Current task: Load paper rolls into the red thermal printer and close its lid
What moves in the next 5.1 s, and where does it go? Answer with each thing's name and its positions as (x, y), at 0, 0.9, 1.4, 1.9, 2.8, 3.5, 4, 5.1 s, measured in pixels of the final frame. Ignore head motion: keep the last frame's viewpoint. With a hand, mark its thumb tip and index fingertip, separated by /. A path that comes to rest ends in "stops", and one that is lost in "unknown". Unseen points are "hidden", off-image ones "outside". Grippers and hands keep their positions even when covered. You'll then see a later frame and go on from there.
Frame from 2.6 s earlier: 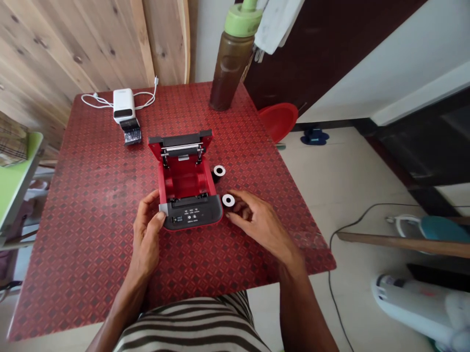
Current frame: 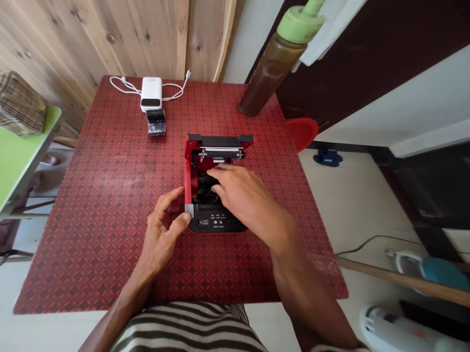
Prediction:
black paper roll with crumpled tail: (208, 184) (212, 185) (216, 197) hidden hidden (212, 187) (207, 185) (207, 184)
left hand: (190, 210)/(187, 190) (188, 204)/(185, 186) (190, 147)/(198, 163) (199, 190)/(189, 168) (192, 206)/(186, 180) stops
right hand: (218, 182)/(206, 187) (221, 186)/(216, 199) (221, 214)/(210, 213) (230, 204)/(226, 189) (238, 222)/(250, 198) (243, 218)/(251, 195) (208, 179)/(201, 182) (212, 178)/(202, 183)

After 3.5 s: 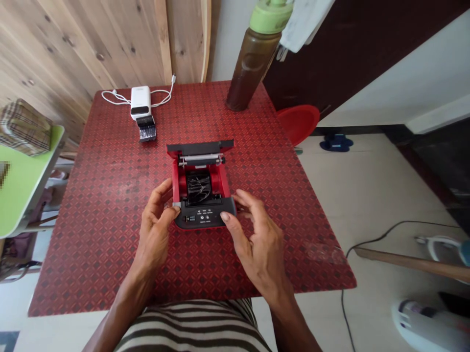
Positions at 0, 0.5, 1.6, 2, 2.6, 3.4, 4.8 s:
black paper roll with white end: (241, 202) (241, 202) (241, 202) (241, 202) (241, 202) (248, 204) (192, 183)
black paper roll with crumpled tail: (198, 185) (196, 183) (192, 182) (284, 150) (244, 176) (240, 168) (240, 168)
right hand: (226, 211)/(234, 188) (196, 177)/(190, 181) (195, 176)/(189, 181) (272, 154)/(281, 148) (236, 181)/(243, 176) (240, 207)/(241, 201) (203, 178)/(198, 184)

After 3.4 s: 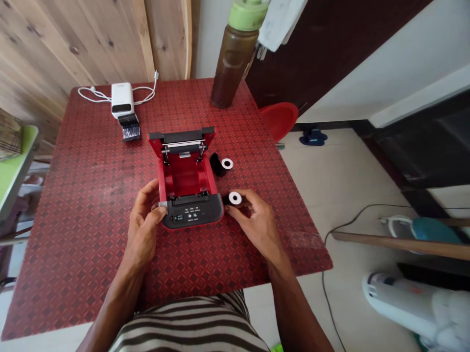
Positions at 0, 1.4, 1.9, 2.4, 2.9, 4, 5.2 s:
red thermal printer with black lid: (188, 186) (184, 183) (185, 183) (185, 184) (186, 183) (188, 188) (188, 198)
black paper roll with white end: (234, 199) (184, 183) (185, 183) (184, 183) (185, 184) hidden hidden
left hand: (166, 204)/(159, 182) (167, 205)/(162, 182) (167, 205)/(162, 183) (167, 203)/(161, 182) (146, 169)/(144, 154) (171, 188)/(165, 169) (163, 213)/(160, 189)
right hand: (227, 204)/(228, 197) (190, 176)/(186, 183) (191, 181)/(182, 190) (188, 189)/(178, 198) (199, 195)/(195, 207) (195, 207)/(190, 187) (207, 231)/(218, 201)

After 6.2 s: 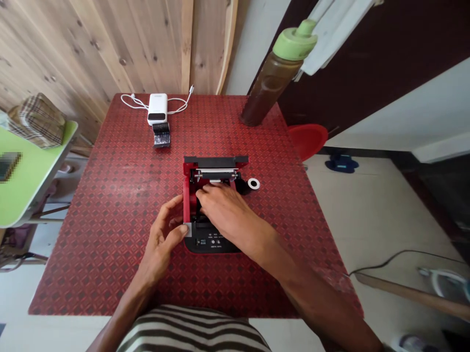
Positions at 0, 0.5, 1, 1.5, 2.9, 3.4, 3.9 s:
black paper roll with white end: (205, 206) (216, 206) (255, 218) (248, 215) stops
black paper roll with crumpled tail: (253, 185) (253, 185) (253, 185) (253, 185) (207, 200) (207, 201) (211, 202)
left hand: (186, 223)/(185, 198) (187, 223)/(185, 198) (184, 221)/(183, 197) (184, 222)/(183, 197) (187, 222)/(186, 199) (188, 222)/(186, 200) (175, 185)/(175, 167)
right hand: (204, 201)/(198, 204) (218, 203)/(211, 203) (250, 224)/(247, 212) (267, 215)/(259, 201) (216, 199)/(206, 201) (222, 200)/(203, 202) (215, 219)/(206, 221)

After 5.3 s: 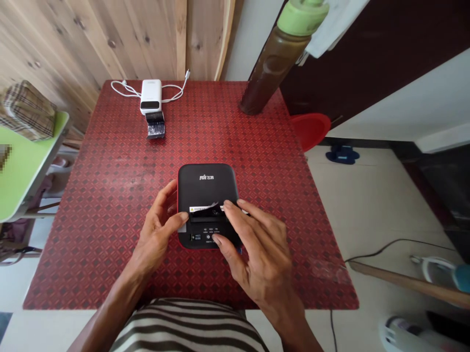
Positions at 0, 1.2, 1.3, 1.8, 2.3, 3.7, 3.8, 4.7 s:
black paper roll with crumpled tail: hidden (205, 197) (205, 197) (199, 198) (199, 194) (299, 154) (272, 165) (248, 177)
left hand: (189, 211)/(181, 182) (183, 219)/(180, 189) (182, 219)/(179, 189) (184, 220)/(180, 191) (184, 221)/(180, 190) (182, 218)/(180, 189) stops
right hand: (222, 230)/(222, 209) (256, 221)/(249, 204) (246, 202)/(230, 191) (202, 184)/(192, 180) (203, 189)/(197, 187) (283, 158)/(300, 155) (260, 164)/(272, 163) (249, 220)/(245, 203)

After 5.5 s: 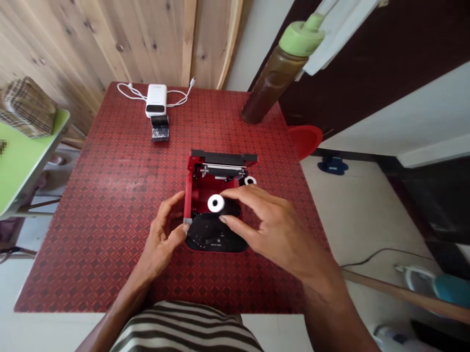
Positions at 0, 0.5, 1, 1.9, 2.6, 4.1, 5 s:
black paper roll with white end: (222, 205) (207, 199) (207, 199) (214, 205) hidden hidden (210, 205)
left hand: (190, 220)/(187, 194) (190, 220)/(187, 194) (190, 220)/(187, 194) (184, 162)/(190, 146) (198, 207)/(189, 181) (190, 219)/(186, 197) (188, 220)/(185, 196)
right hand: (224, 210)/(216, 202) (212, 198)/(207, 201) (215, 201)/(201, 202) (233, 225)/(221, 224) (228, 235)/(218, 234) (227, 248)/(251, 221) (254, 224)/(247, 208)

